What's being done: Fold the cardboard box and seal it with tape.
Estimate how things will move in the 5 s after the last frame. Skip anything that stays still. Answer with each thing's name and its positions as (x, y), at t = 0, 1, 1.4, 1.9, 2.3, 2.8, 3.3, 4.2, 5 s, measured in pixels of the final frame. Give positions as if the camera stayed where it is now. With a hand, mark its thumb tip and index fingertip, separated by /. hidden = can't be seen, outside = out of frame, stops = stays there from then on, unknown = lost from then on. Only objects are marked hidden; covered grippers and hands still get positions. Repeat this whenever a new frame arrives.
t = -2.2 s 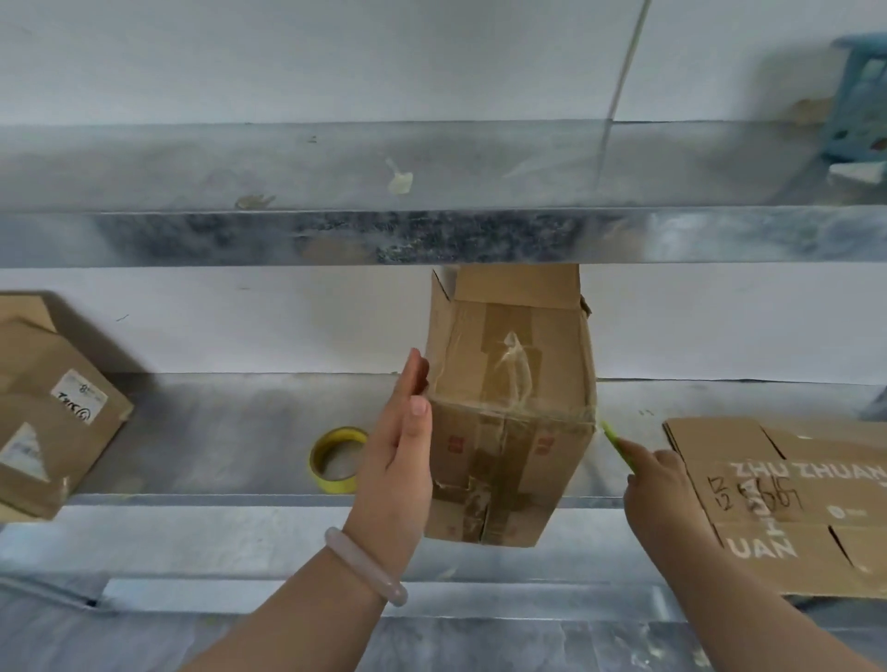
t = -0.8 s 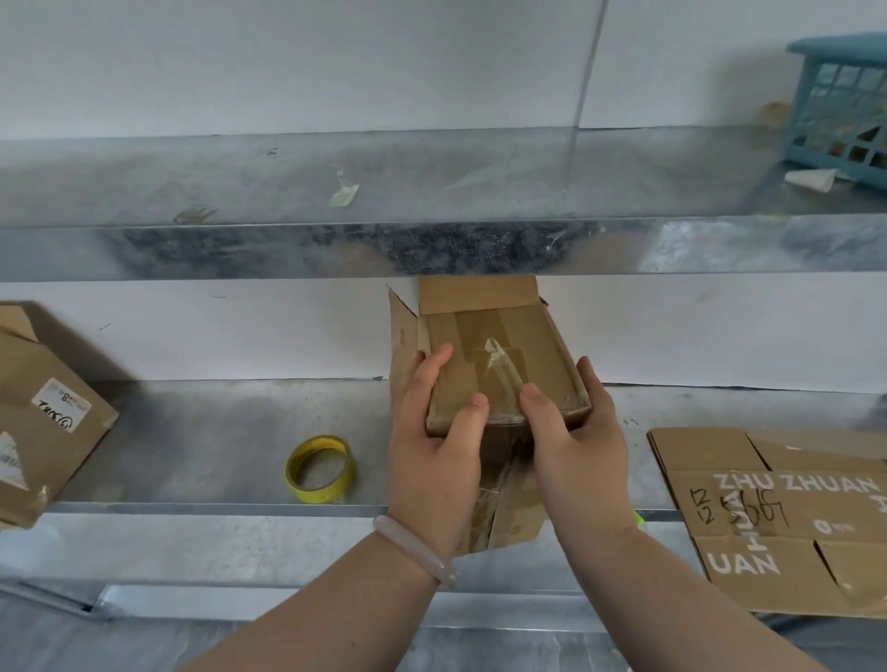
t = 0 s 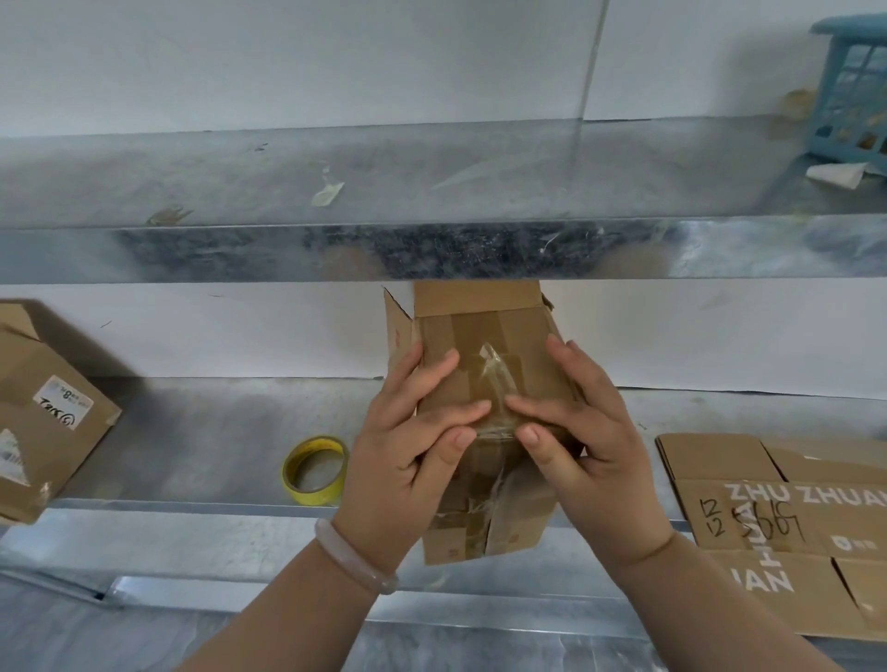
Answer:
brown cardboard box with red print: (488, 423) (491, 422) (469, 424) (435, 430) (447, 428) (457, 421) (451, 423) (477, 417) (446, 409)
yellow tape roll: (316, 471) (316, 471) (316, 471) (316, 471) (316, 471) (316, 471) (316, 471) (316, 471) (294, 401)
left hand: (466, 415)/(481, 391) (445, 421)/(458, 359) (449, 446)/(443, 378) (285, 451)/(278, 403) (348, 448)/(301, 389) (393, 460)/(341, 365) (432, 474)/(410, 391) (405, 466)/(367, 365) (278, 422)/(292, 407)
right hand: (517, 424)/(512, 391) (556, 420)/(564, 347) (573, 468)/(556, 460) (565, 491)/(579, 437) (556, 456)/(582, 389) (547, 432)/(567, 361) (541, 486)/(573, 410) (478, 460)/(497, 363) (299, 416)/(323, 341)

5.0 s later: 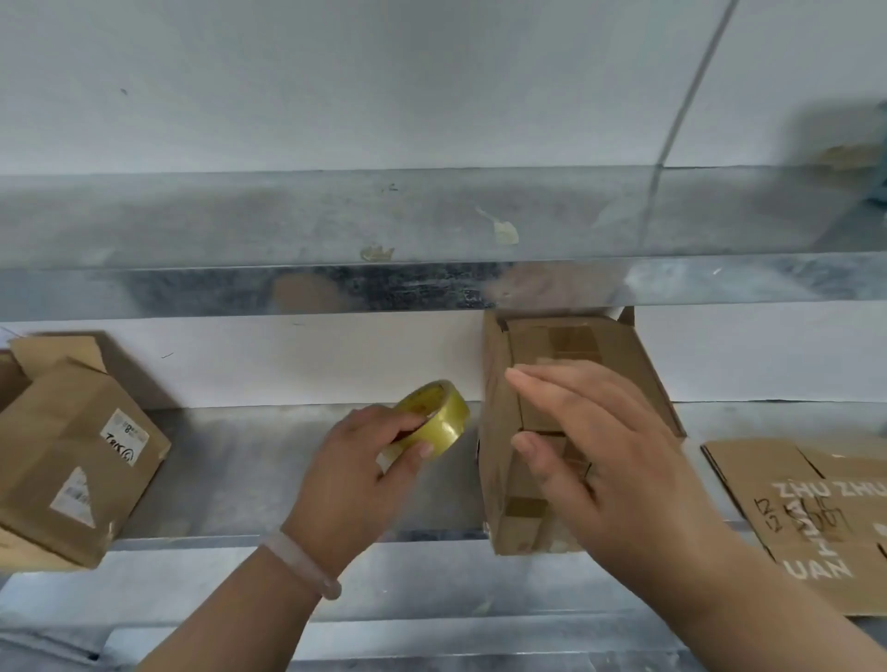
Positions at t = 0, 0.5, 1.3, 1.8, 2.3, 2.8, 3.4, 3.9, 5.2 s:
yellow tape roll: (430, 421) (442, 401) (456, 438) (444, 425) (454, 418) (461, 419) (472, 430) (471, 430) (450, 451)
left hand: (428, 441)/(430, 427) (457, 422)/(457, 407) (432, 435)/(430, 443) (480, 434)/(438, 445) (508, 424)/(450, 427) (507, 424)/(459, 424) (510, 426)/(477, 435) (514, 427)/(479, 436) (480, 445)/(486, 433)
right hand: (521, 428)/(515, 362) (483, 402)/(480, 405) (566, 373)/(555, 385) (667, 378)/(660, 393) (736, 408)/(729, 423) (684, 433)/(683, 448) (701, 423)/(680, 375) (605, 441)/(602, 415) (660, 423)/(648, 361)

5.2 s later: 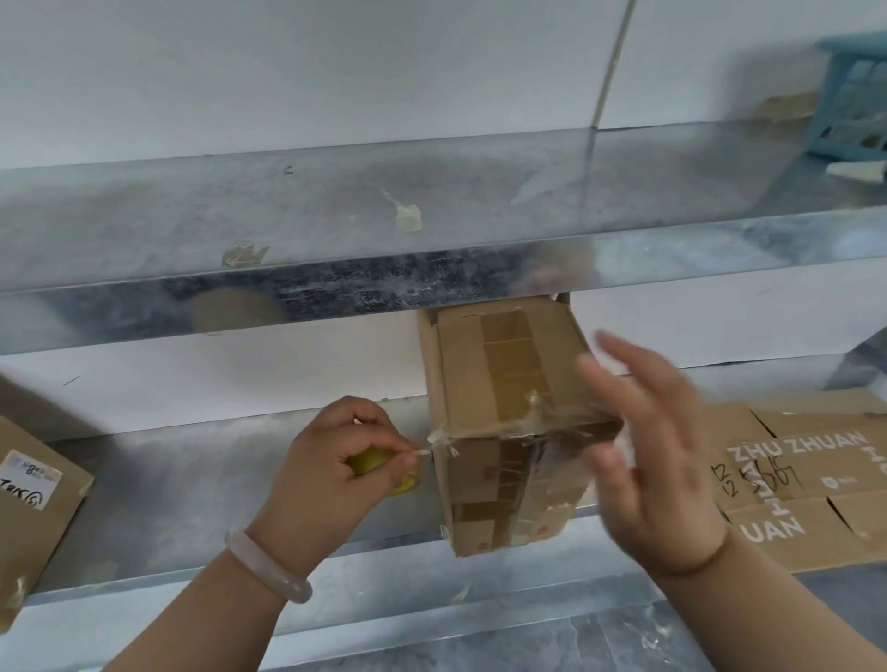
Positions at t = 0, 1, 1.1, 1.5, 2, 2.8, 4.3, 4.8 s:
brown cardboard box with red print: (510, 423) (510, 423) (510, 423) (510, 423) (510, 423) (510, 423) (510, 423) (538, 420)
yellow tape roll: (384, 466) (368, 487) (363, 485) (353, 475) (363, 468) (368, 495) (332, 502) (342, 511)
green utility knife: hidden (635, 478) (509, 503) (368, 515) (373, 485) (437, 468) (621, 452) (637, 460)
left hand: (414, 457)/(421, 443) (394, 459)/(404, 451) (394, 463)/(404, 455) (394, 457)/(399, 453) (403, 452)/(401, 448) (412, 436)/(405, 449) (359, 533)/(365, 518) (503, 399)/(457, 351)
right hand: (597, 423)/(583, 352) (632, 529)/(631, 476) (551, 565)/(533, 472) (438, 561)/(394, 475) (431, 537)/(413, 461) (494, 610)/(455, 500) (628, 463)/(616, 423) (630, 411)/(619, 352)

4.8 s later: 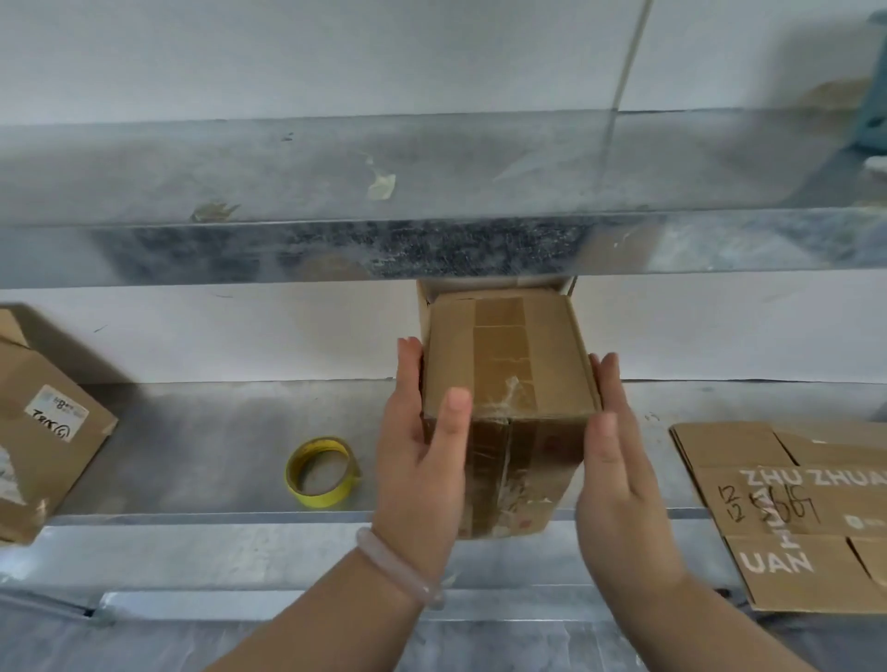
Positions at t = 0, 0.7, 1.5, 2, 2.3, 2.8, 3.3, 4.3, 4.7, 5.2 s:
brown cardboard box with red print: (506, 409) (506, 412) (507, 413) (517, 426) (512, 437) (512, 494) (514, 466) (471, 469) stops
left hand: (467, 381)/(430, 330) (454, 394)/(423, 338) (437, 390)/(416, 332) (522, 454)/(471, 328) (513, 449)/(502, 358) (395, 487)/(376, 450) (411, 441)/(406, 428) (392, 410)/(371, 373) (434, 427)/(435, 381) (408, 419)/(376, 372)
right hand: (601, 409)/(605, 348) (587, 397)/(602, 346) (586, 405)/(602, 345) (600, 455)/(586, 422) (582, 558)/(592, 531) (622, 499)/(675, 424) (614, 424)/(646, 373) (544, 412)/(553, 375) (511, 414)/(552, 373) (525, 411)/(564, 371)

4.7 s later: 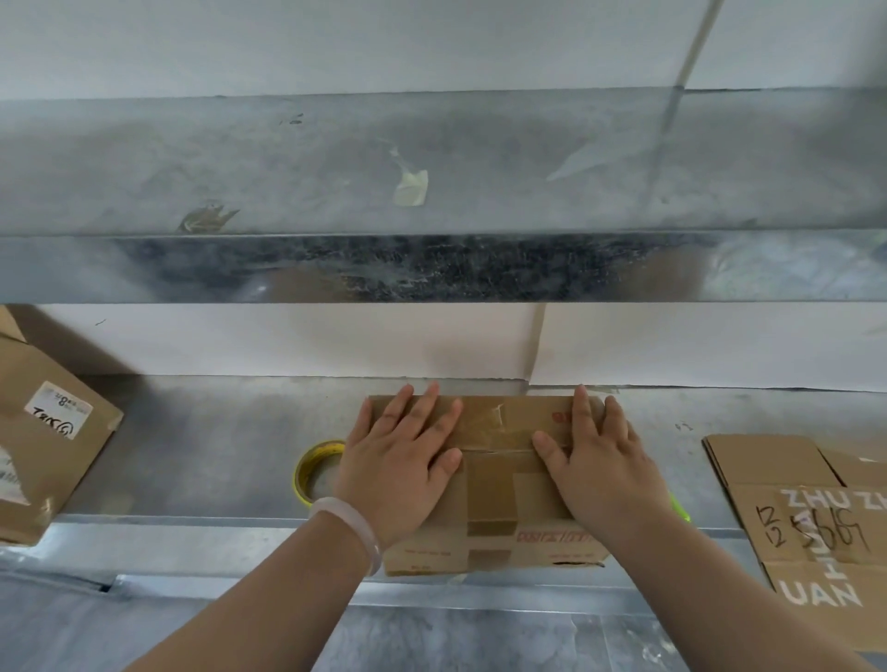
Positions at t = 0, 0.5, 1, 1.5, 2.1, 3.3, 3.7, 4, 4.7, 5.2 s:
brown cardboard box with red print: (492, 482) (489, 482) (493, 480) (516, 444) (499, 472) (316, 455) (115, 469) (118, 462) (93, 441) (93, 441)
left hand: (455, 444)/(456, 390) (426, 431)/(392, 377) (421, 449)/(347, 399) (335, 464)/(329, 392) (345, 525)/(363, 497) outside/(16, 645) outside outside outside (353, 592)/(352, 487)
right hand: (538, 428)/(582, 382) (553, 425)/(595, 380) (559, 449)/(595, 420) (714, 420)/(672, 396) (671, 504)/(646, 479) (465, 393)/(459, 420) (216, 355)/(204, 359) (211, 376)/(216, 388) (96, 431)/(123, 392) (478, 575)/(491, 489)

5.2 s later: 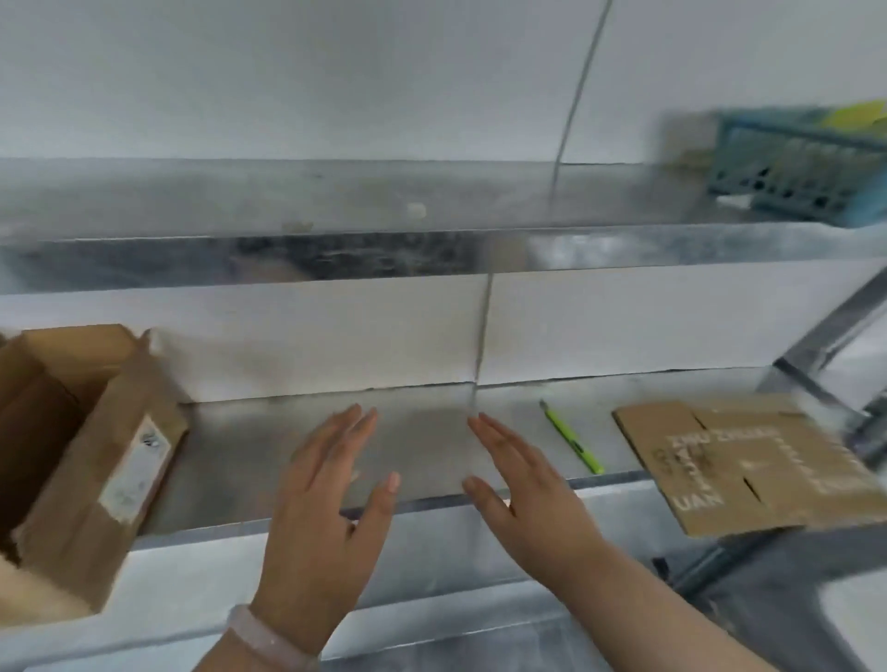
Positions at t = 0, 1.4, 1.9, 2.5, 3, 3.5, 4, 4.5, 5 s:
ZHUAN printed cardboard box: (748, 461) (783, 449) (852, 363) (878, 355) (870, 350) (866, 345) (841, 350) (821, 358) (814, 365)
left hand: (390, 472)/(377, 413) (666, 449)/(646, 431) (692, 376)/(698, 336) (785, 374)/(732, 367) (798, 413)/(783, 383) (810, 334)/(735, 328) (744, 375)/(743, 373) (735, 385)/(679, 305) (728, 384)/(708, 364)
right hand: (467, 476)/(470, 413) (835, 441)/(832, 437) (852, 394)/(880, 346) (855, 402)/(859, 367) (878, 398)/outside (874, 396)/(874, 389) (850, 375)/(823, 364) (800, 387)/(811, 302) (822, 388)/(787, 354)

